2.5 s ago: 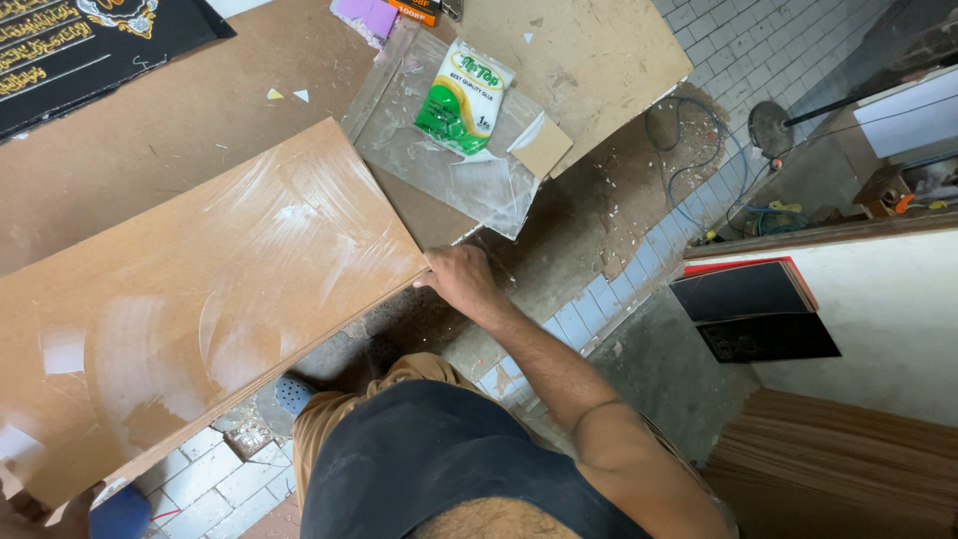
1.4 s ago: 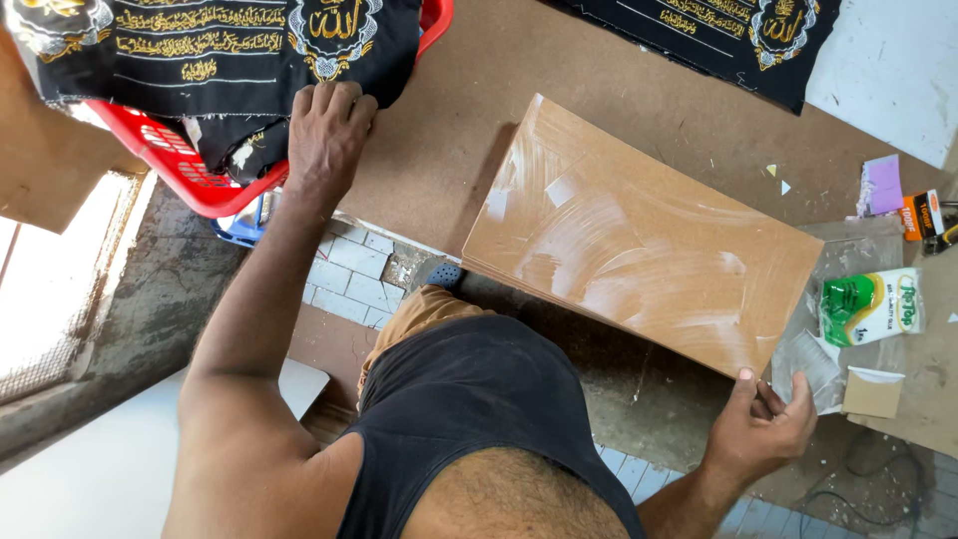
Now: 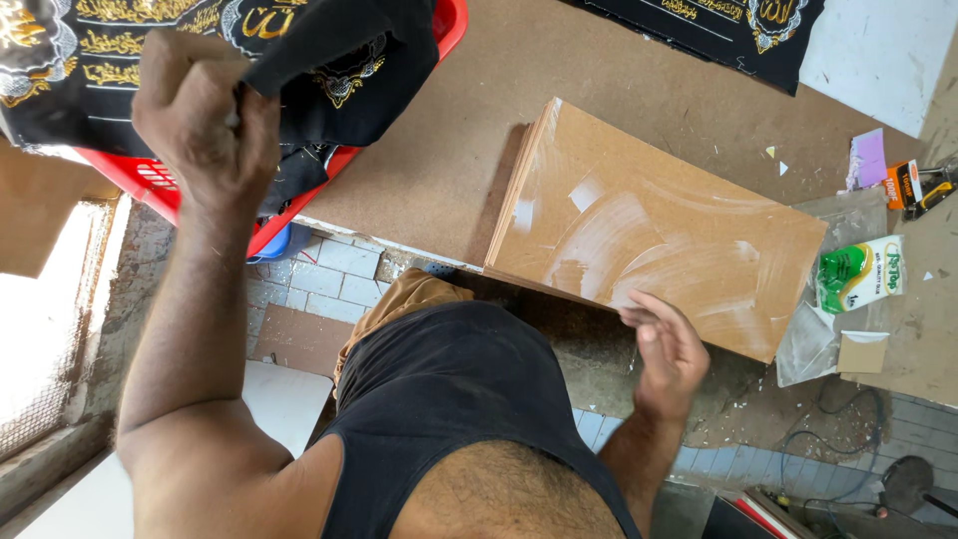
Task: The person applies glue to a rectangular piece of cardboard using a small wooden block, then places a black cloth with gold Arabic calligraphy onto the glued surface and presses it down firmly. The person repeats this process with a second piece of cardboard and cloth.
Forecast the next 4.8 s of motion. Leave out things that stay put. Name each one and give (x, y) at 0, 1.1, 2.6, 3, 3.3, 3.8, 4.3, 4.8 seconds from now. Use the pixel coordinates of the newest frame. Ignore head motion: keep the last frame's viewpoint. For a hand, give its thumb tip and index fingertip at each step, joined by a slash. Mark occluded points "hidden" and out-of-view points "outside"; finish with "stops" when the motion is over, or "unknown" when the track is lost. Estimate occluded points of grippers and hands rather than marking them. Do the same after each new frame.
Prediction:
black cloth with gold Arabic calligraphy: (187, 52) (396, 209) (627, 406) (651, 390) (665, 301) (644, 242) (636, 241) (653, 251)
left hand: (266, 72)/(249, 97) (386, 195)/(412, 119) (485, 416)/(481, 400) (467, 341)/(465, 326) (499, 173)/(499, 160) (515, 100)/(517, 91) (507, 102)/(508, 104) (500, 145)/(512, 145)
right hand: (644, 323)/(643, 295) (580, 283)/(588, 277) (880, 489)/(871, 475) (885, 440)/(880, 431) (904, 345)/(899, 345) (857, 237)/(867, 239) (854, 237)/(863, 239) (863, 314)/(841, 315)

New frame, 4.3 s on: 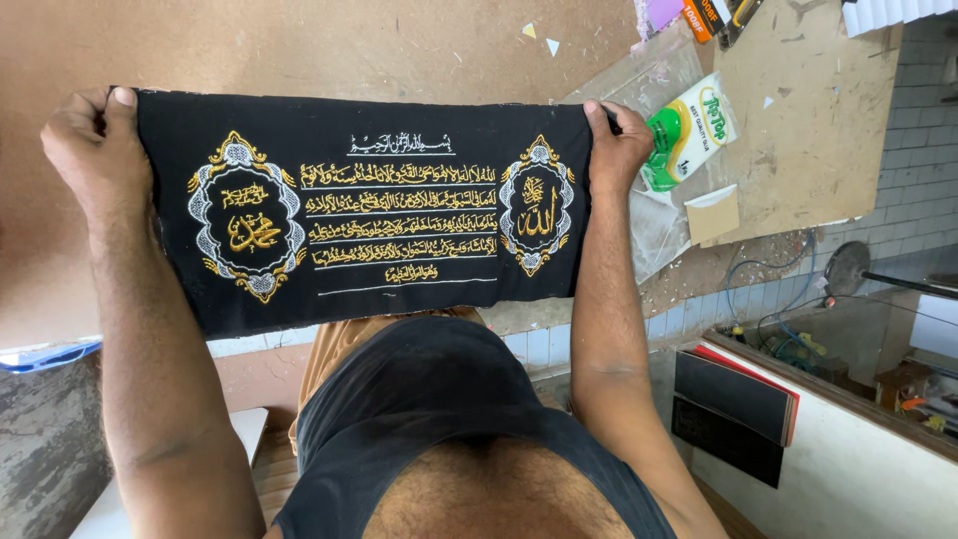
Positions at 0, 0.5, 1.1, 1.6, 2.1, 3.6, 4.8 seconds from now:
black cloth with gold Arabic calligraphy: (377, 207) (394, 212) (405, 211) (389, 225) (387, 220) (396, 207) (381, 217)
left hand: (124, 110)/(130, 111) (138, 172)/(174, 157) (173, 189)/(164, 196) (141, 197)/(149, 202) (137, 204)/(150, 227) unknown
right hand: (590, 107)/(600, 105) (622, 185)/(610, 191) (622, 204)/(611, 202) (594, 202)/(584, 203) (608, 191)/(598, 208) (527, 190)/(598, 129) (611, 233)/(602, 246)

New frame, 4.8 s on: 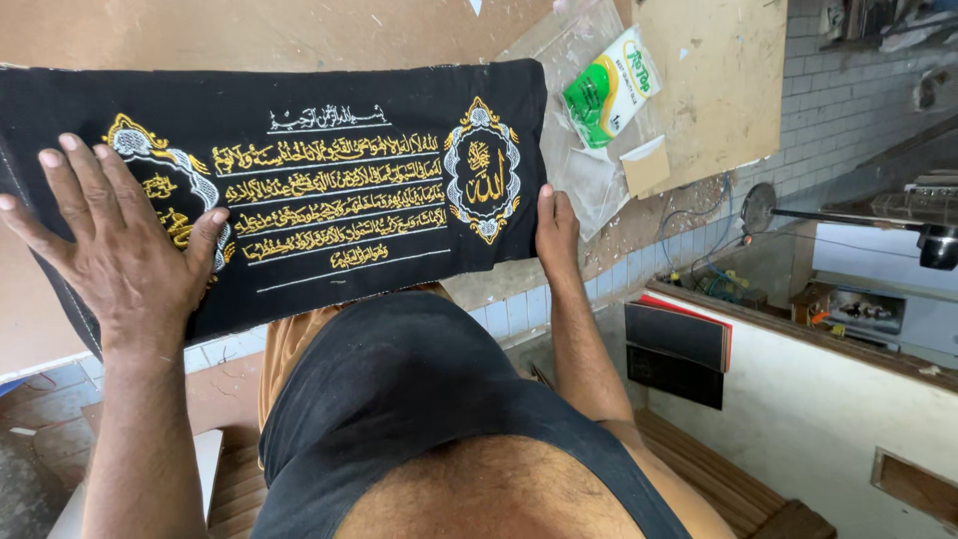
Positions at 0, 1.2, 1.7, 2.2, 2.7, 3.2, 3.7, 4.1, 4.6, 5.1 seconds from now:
black cloth with gold Arabic calligraphy: (307, 192) (322, 205) (332, 207) (351, 198) (356, 199) (347, 205) (351, 205) (354, 210) (399, 199) (346, 198)
left hand: (220, 207)/(100, 150) (464, 206)/(378, 145) (471, 205)/(380, 149) (548, 180)/(502, 117) (550, 181)/(500, 119) (566, 248)/(539, 179) (559, 256)/(523, 193) (565, 253)/(536, 178) (582, 238)/(530, 173) (525, 214)/(505, 164)
right hand: (547, 186)/(542, 202) (527, 70)/(528, 91) (518, 75)/(510, 98) (543, 93)/(514, 99) (532, 128)/(513, 148) (531, 124)/(515, 140) (478, 221)/(445, 133) (465, 127)/(473, 40) (527, 255)/(535, 186) (542, 217)/(545, 174)

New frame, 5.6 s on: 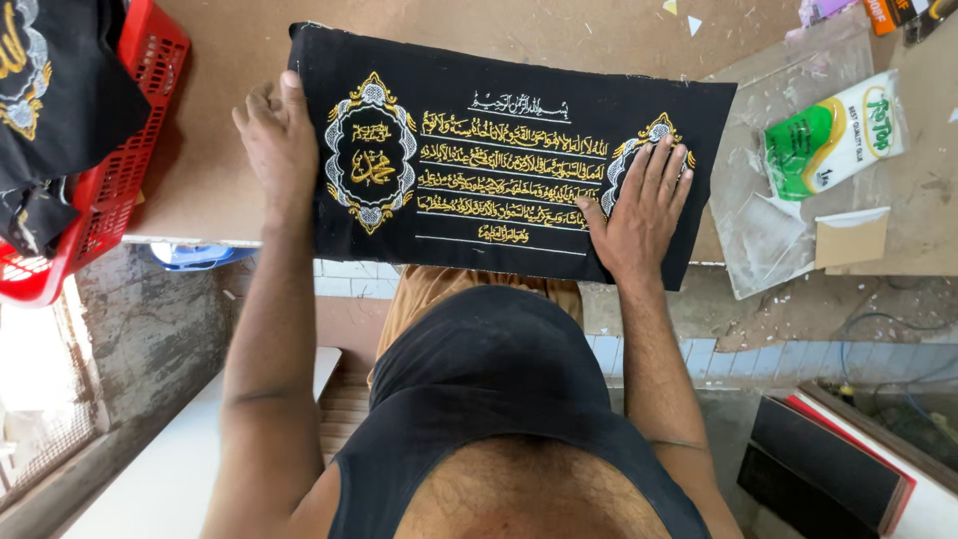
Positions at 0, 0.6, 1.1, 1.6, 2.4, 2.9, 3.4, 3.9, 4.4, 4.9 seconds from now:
black cloth with gold Arabic calligraphy: (506, 165) (500, 169) (494, 181) (502, 182) (514, 164) (521, 164) (519, 165) (531, 171) (526, 164) (547, 164)
left hand: (298, 81)/(274, 86) (284, 76)/(299, 104) (300, 82)/(304, 114) (306, 86)/(310, 116) (304, 118)/(324, 138) (322, 194)/(330, 226) (325, 193)/(334, 222) (334, 195)/(347, 219) (332, 187)/(339, 220) (396, 192)/(372, 164)
right hand: (575, 199)/(651, 149) (573, 196)/(643, 150) (491, 192)/(580, 134) (549, 155)/(630, 97) (327, 198)/(342, 107) (333, 194)/(346, 106) (334, 225)/(346, 126) (336, 138)/(375, 33) (665, 112)/(754, 65) (489, 222)/(535, 147)

